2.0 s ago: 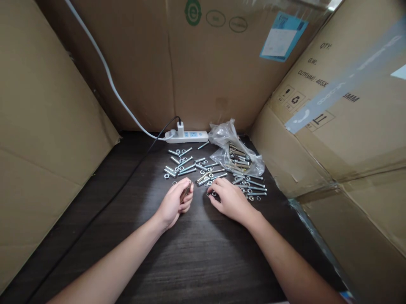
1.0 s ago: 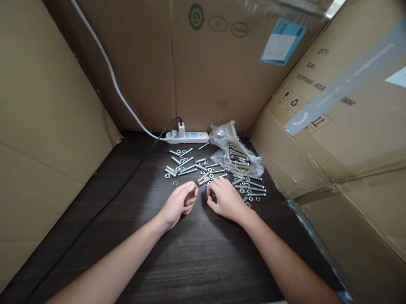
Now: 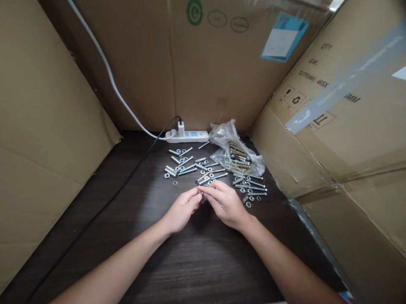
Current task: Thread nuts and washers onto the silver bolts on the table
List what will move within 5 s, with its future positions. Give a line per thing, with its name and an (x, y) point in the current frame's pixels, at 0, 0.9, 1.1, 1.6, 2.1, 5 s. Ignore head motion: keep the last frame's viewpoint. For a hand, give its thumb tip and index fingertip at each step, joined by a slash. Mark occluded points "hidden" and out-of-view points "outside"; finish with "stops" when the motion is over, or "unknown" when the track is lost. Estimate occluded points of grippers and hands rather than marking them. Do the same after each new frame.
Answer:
right hand: (208, 196)/(197, 189) (207, 195)/(196, 186) (206, 198)/(198, 191) (205, 198)/(195, 188) (203, 201)/(194, 188) (212, 192)/(208, 199)

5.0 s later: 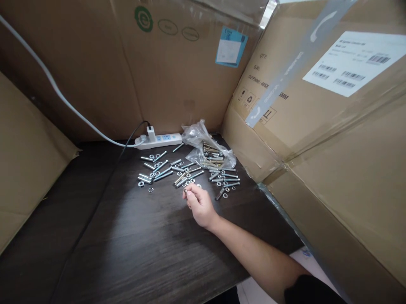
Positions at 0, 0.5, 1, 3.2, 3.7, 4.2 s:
brass-tinted bolt: (188, 193) (191, 192) (209, 177) (205, 181) (208, 180) (209, 179)
right hand: (187, 193)/(185, 201) (190, 190)/(188, 197) (204, 177)/(201, 180) (199, 181)/(197, 186) (202, 179)/(200, 185) (204, 178)/(202, 183)

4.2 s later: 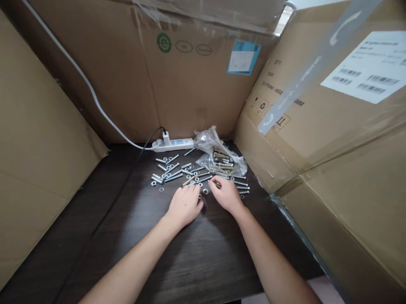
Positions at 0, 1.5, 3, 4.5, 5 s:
brass-tinted bolt: (216, 184) (206, 191) (200, 197) (196, 199) (196, 201)
silver hex nut: (200, 196) (192, 191) (190, 193) (187, 197) (187, 200)
left hand: (201, 198)/(200, 196) (192, 195)/(191, 198) (191, 192)/(187, 198) (190, 196)/(188, 200) (187, 199)/(187, 201)
right hand: (211, 182)/(210, 187) (200, 192)/(201, 189) (197, 201)/(195, 196) (191, 203)/(193, 202) (190, 204)/(192, 205)

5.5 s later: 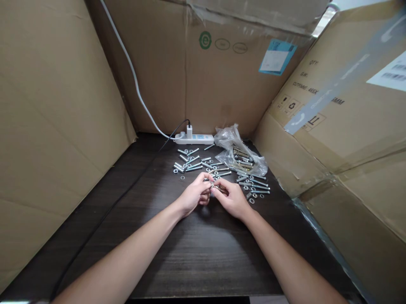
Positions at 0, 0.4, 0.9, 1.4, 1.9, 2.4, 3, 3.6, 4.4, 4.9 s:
left hand: (214, 183)/(212, 182) (214, 181)/(213, 187) (215, 188)/(215, 186) (217, 192)/(218, 186) (216, 190)/(216, 187) (210, 188)/(206, 182) (213, 190)/(212, 189) (212, 184)/(214, 184) (213, 186)/(212, 192) (210, 190)/(214, 184)
right hand: (213, 191)/(213, 192) (214, 189)/(215, 191) (216, 186)/(213, 187) (220, 184)/(213, 187) (218, 184)/(213, 188) (217, 186)/(215, 187) (216, 189)/(214, 188) stops

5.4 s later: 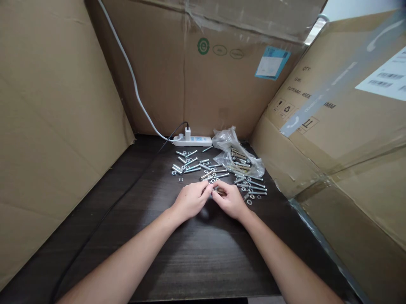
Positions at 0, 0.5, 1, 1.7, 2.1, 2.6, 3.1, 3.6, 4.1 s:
brass-tinted bolt: (218, 192) (217, 190) (218, 190) (226, 183) (223, 186) (209, 185) stops
silver hex nut: (210, 187) (210, 188) (209, 188) hidden hidden (201, 181) stops
left hand: (212, 187)/(209, 197) (209, 190)/(212, 185) (206, 196)/(213, 186) (218, 220)/(207, 206) (207, 210)/(198, 215) (202, 178)/(200, 182) (201, 181)/(199, 187) (203, 186)/(204, 188) (201, 187)/(206, 182)
right hand: (213, 193)/(211, 194) (213, 192)/(211, 193) (213, 192)/(212, 193) (219, 184)/(219, 186) (216, 186)/(215, 188) (203, 188)/(202, 185) (203, 189)/(203, 187) stops

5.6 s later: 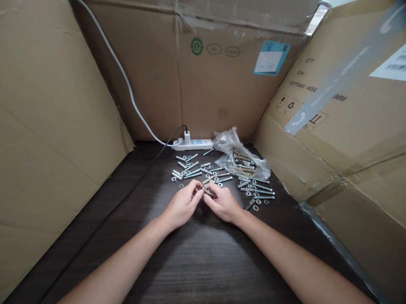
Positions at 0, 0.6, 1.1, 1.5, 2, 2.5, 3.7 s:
left hand: (203, 192)/(205, 191) (202, 193)/(205, 194) (202, 195)/(205, 192) (203, 194)/(205, 193) (204, 193)/(206, 195) (206, 194)/(201, 205) (206, 196)/(209, 197)
right hand: (205, 196)/(203, 195) (205, 197)/(203, 196) (205, 198)/(204, 197) (205, 198)/(205, 198) (205, 199)/(210, 202) (206, 200)/(213, 206) (206, 200)/(214, 206)

